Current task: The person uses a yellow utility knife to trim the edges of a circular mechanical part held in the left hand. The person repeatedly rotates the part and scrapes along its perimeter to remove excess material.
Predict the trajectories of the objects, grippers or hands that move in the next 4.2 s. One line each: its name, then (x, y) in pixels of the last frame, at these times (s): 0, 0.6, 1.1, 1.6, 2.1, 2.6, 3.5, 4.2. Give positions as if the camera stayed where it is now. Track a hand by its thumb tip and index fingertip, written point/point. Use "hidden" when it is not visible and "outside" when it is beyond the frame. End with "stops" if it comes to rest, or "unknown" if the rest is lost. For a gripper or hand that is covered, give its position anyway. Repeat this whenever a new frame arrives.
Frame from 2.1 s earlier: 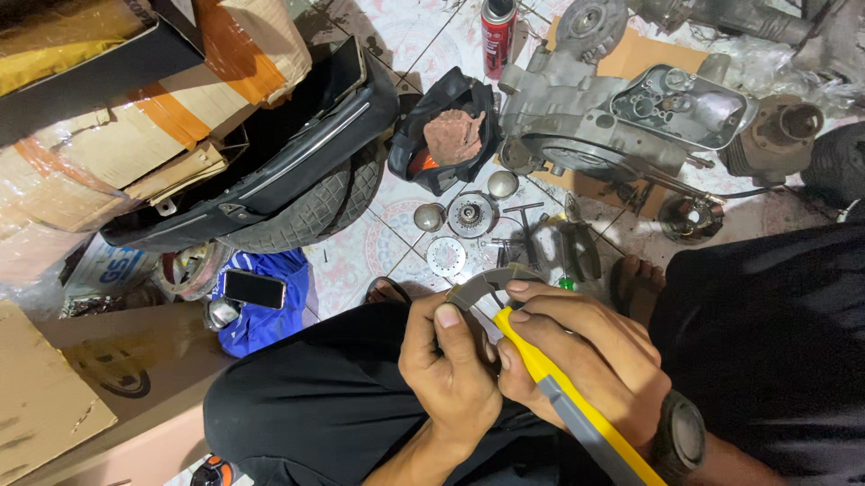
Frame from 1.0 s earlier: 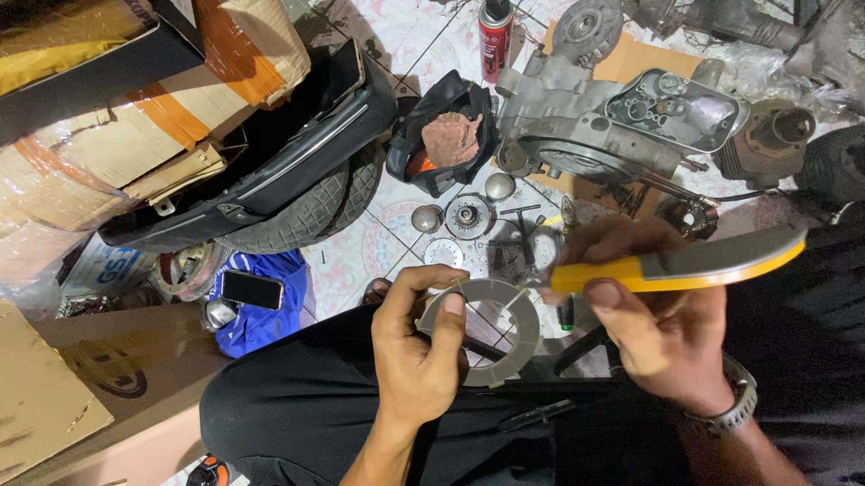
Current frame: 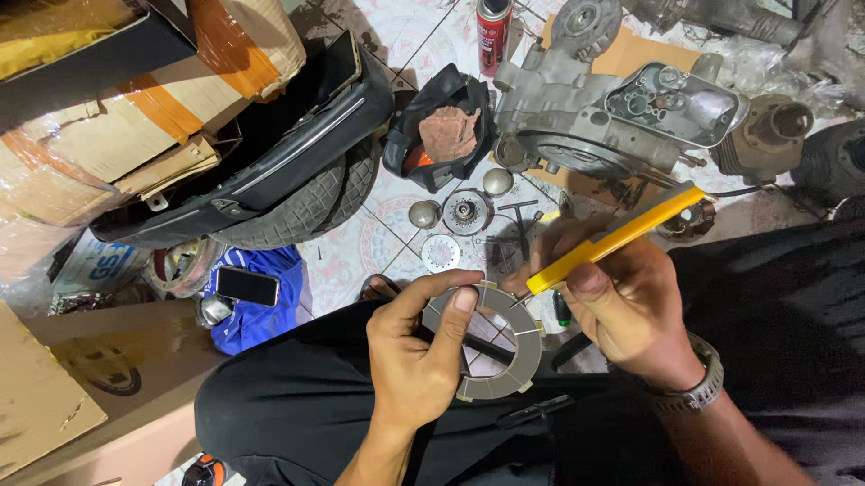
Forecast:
ring-shaped clutch friction plate: (482, 339) (484, 342) (480, 343) (481, 346) (477, 333) (483, 326) (488, 322) (490, 320)
yellow utility knife: (612, 242) (608, 238) (604, 242) (604, 247) (684, 235) (669, 328) (653, 345) (648, 349)
left hand: (471, 293)/(476, 277) (470, 293)/(479, 280) (471, 295)/(479, 282) (474, 298)/(483, 284) (460, 290)/(467, 278) (455, 286)/(457, 279) (463, 293)/(463, 287) (464, 294)/(460, 287)
right hand: (580, 276)/(555, 261) (578, 273)/(557, 272) (568, 291)/(556, 284) (565, 295)/(555, 272) (639, 256)/(638, 225) (557, 300)/(592, 282) (545, 292)/(561, 281) (531, 284)/(548, 275)

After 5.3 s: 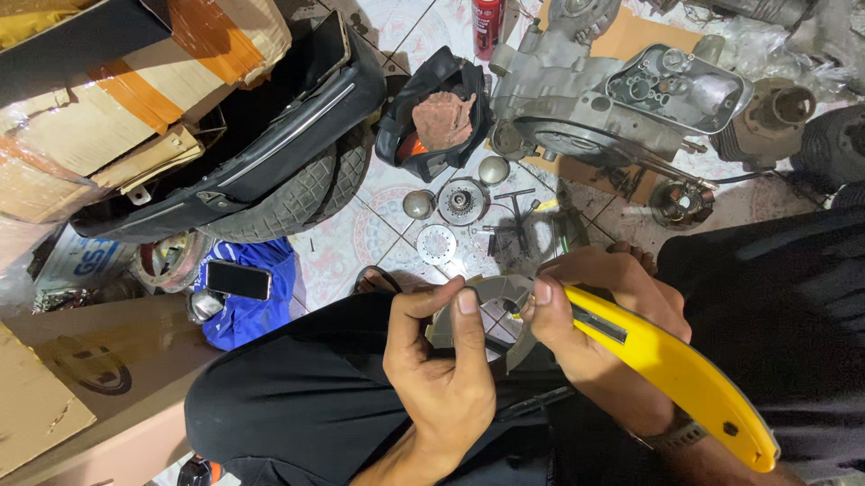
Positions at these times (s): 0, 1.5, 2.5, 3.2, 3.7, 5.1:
yellow utility knife: (662, 362) (657, 367) (649, 375) (645, 383) (639, 383) (663, 366)
right hand: (540, 283)/(553, 276) (538, 289)/(548, 277) (532, 297)/(536, 286) (533, 296)/(536, 298) (530, 298)/(533, 299) (537, 295)/(550, 278)

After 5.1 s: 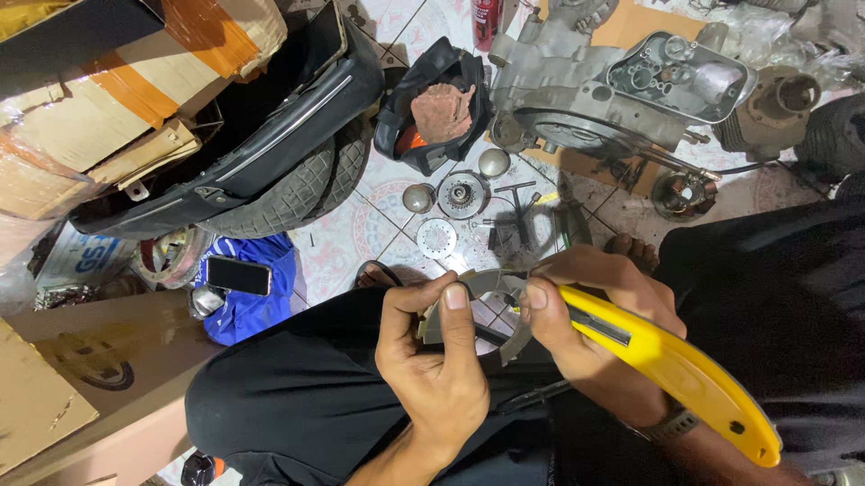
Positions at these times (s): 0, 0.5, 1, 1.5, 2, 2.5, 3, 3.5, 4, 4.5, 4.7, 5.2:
yellow utility knife: (662, 358) (658, 351) (658, 354) (655, 354) (652, 359) (705, 325) (655, 346) (621, 360) stops
left hand: (453, 295)/(451, 292) (452, 298)/(449, 294) (450, 298)/(448, 295) (452, 298)/(449, 295) (452, 298)/(449, 295) (437, 285)/(444, 283) (434, 281)/(444, 272) (437, 284)/(447, 281) stops
right hand: (535, 287)/(549, 270) (531, 280)/(539, 278) (528, 280)/(530, 294) (526, 286)/(541, 272) (521, 291)/(523, 303) (584, 284)/(590, 261) (546, 298)/(553, 281) (521, 303)/(526, 272) (517, 302)/(522, 273) (522, 298)/(528, 273) (519, 301)/(525, 278) (518, 304)/(523, 278)

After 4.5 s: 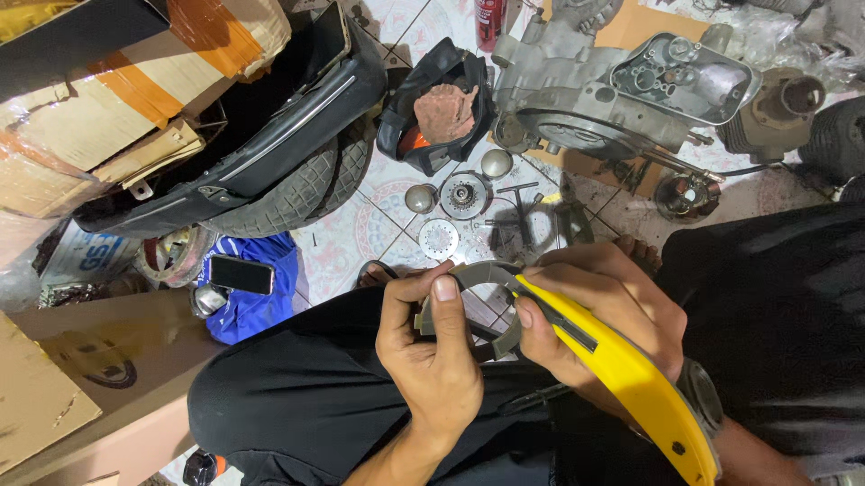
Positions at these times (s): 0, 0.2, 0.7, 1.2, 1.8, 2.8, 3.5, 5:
yellow utility knife: (619, 367) (619, 368) (617, 368) (619, 368) (631, 362) (656, 235) (653, 232) (640, 246)
left hand: (441, 287)/(451, 281) (441, 285)/(448, 284) (441, 285)/(448, 280) (441, 287)/(448, 282) (447, 286)/(454, 281) (478, 271)/(480, 268) stops
right hand: (522, 300)/(528, 275) (520, 303)/(525, 279) (518, 305)/(524, 280) (520, 304)/(525, 280) (527, 301)/(528, 277) (550, 261)/(562, 251) (546, 271)/(562, 261) (534, 286)/(554, 266)

